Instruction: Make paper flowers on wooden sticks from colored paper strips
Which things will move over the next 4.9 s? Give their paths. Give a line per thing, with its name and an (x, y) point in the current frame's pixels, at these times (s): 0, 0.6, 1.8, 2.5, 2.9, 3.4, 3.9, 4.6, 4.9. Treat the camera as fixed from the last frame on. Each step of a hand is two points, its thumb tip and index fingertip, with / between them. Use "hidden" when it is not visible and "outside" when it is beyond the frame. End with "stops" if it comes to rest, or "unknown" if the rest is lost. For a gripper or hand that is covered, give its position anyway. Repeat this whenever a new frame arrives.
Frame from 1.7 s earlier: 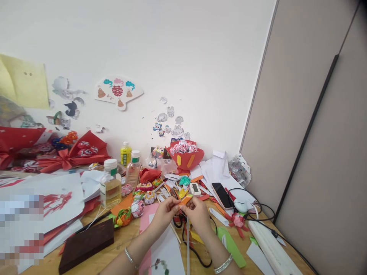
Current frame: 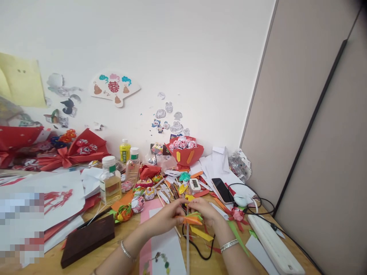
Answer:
orange and green folded paper flower: (192, 218) (181, 203) (178, 200) (185, 199) (195, 224) (186, 210) (178, 198) (191, 229) (190, 229)
left hand: (186, 220)/(191, 205) (179, 212)/(187, 201) (175, 199)/(180, 201) (180, 199)/(182, 201) (184, 222)/(188, 227) (176, 208)/(183, 208) (176, 197)/(177, 198) (187, 223)/(184, 227) (181, 226)/(182, 228)
right hand: (186, 203)/(189, 208) (185, 204)/(178, 201) (179, 202)/(177, 209) (182, 203)/(185, 210) (186, 203)/(186, 203) (180, 206)/(176, 202) (175, 202)/(179, 213) (185, 222)/(185, 222) (185, 212)/(180, 208)

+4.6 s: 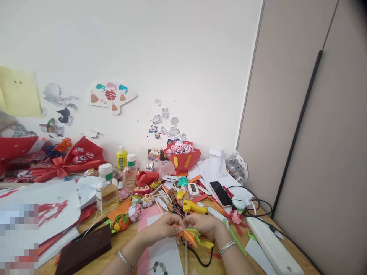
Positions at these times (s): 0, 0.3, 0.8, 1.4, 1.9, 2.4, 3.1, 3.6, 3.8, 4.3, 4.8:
orange and green folded paper flower: (190, 235) (190, 235) hidden hidden (179, 207) (181, 206) (182, 204) (180, 201) (185, 201) (183, 207) (181, 202)
left hand: (185, 229)/(182, 233) (180, 233)/(181, 234) (178, 224)/(180, 228) (174, 210)/(179, 213) (177, 204)/(176, 209) (177, 206)/(175, 214) (175, 212)/(181, 207) (179, 207)/(181, 210) (181, 208)/(182, 212) (180, 208)/(181, 215) (176, 212)/(176, 214)
right hand: (184, 229)/(184, 228) (184, 218)/(178, 214) (183, 211)/(177, 210) (178, 211)/(176, 213) (177, 209)/(179, 218) (177, 210)/(178, 212) (178, 205)/(182, 213) (180, 204)/(178, 202) (182, 206)/(177, 203) (183, 211)/(178, 208) (179, 205)/(179, 210)

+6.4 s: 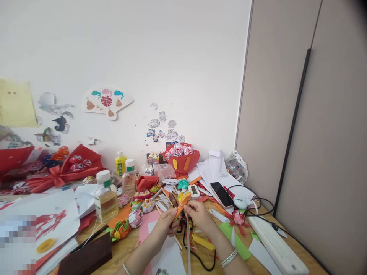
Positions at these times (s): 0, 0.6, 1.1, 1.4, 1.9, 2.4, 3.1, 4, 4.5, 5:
orange and green folded paper flower: (182, 205) (182, 208) (183, 201) (182, 203) (182, 205) (181, 205) (181, 206) (180, 207) (181, 214) (179, 216)
left hand: (180, 208)/(176, 219) (181, 209)/(181, 221) (183, 210)/(182, 221) (184, 211)/(182, 224) (183, 210)/(182, 223) (183, 210)/(182, 222) (184, 211)/(179, 221) (177, 216)/(180, 202) (174, 216)/(180, 207) (174, 217)/(180, 212)
right hand: (184, 205)/(186, 215) (183, 206)/(179, 209) (182, 205)/(180, 212) (184, 206)/(182, 214) (182, 205)/(185, 213) (183, 204)/(185, 213) (187, 211)/(183, 202) (184, 217)/(180, 211) (182, 220)/(180, 216) (183, 216)/(181, 220)

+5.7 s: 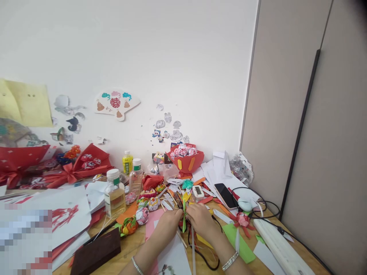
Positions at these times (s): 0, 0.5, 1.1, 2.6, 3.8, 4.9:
orange and green folded paper flower: (184, 212) (182, 212) (183, 205) (183, 210) (184, 210) (187, 227)
left hand: (178, 215)/(180, 222) (177, 214)/(180, 216) (182, 210)/(184, 204) (179, 214)/(183, 214) (181, 211)/(184, 208) (185, 220)/(183, 219)
right hand: (188, 213)/(188, 218) (190, 212)/(188, 211) (191, 206)/(189, 204) (187, 212)/(184, 211) (186, 209)/(184, 209) (185, 216)/(188, 216)

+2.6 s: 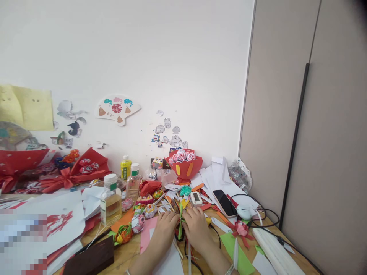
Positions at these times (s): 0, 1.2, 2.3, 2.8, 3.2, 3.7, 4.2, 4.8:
orange and green folded paper flower: (181, 218) (181, 218) (184, 237) (183, 239) (182, 241) (182, 240) (182, 241) (183, 247)
left hand: (177, 222)/(181, 223) (178, 220)/(182, 216) (182, 229)/(180, 227) (182, 229)/(178, 228) (180, 229)/(176, 229) (179, 235)/(179, 231) (181, 233)/(178, 233) (176, 238)/(177, 235)
right hand: (185, 221)/(181, 219) (184, 218)/(181, 218) (182, 224)/(186, 225) (183, 228)/(186, 229) (185, 228)/(187, 231) (186, 228)/(186, 230) (184, 234)/(182, 228) (187, 236)/(184, 235)

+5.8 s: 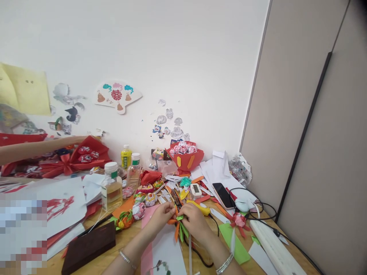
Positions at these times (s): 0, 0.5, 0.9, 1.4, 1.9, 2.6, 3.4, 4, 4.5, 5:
orange and green folded paper flower: (179, 225) (179, 224) (178, 223) (183, 204) (184, 208) (181, 217) (178, 218) (179, 218) (179, 213) (177, 227)
left hand: (180, 207)/(176, 213) (180, 208)/(175, 212) (179, 205)/(174, 212) (177, 204)/(177, 208) (179, 211)/(178, 215) (181, 212)/(180, 214) (180, 210)/(179, 208) (179, 213)/(182, 209) (178, 211)/(178, 210) (180, 220)/(176, 217)
right hand: (184, 216)/(177, 220) (184, 217)/(175, 219) (183, 217)/(175, 221) (191, 199)/(189, 198) (189, 204)/(188, 196) (184, 211)/(179, 205) (180, 211)/(180, 210) (181, 213)/(181, 208) (180, 212)/(183, 208) (178, 220)/(182, 216)

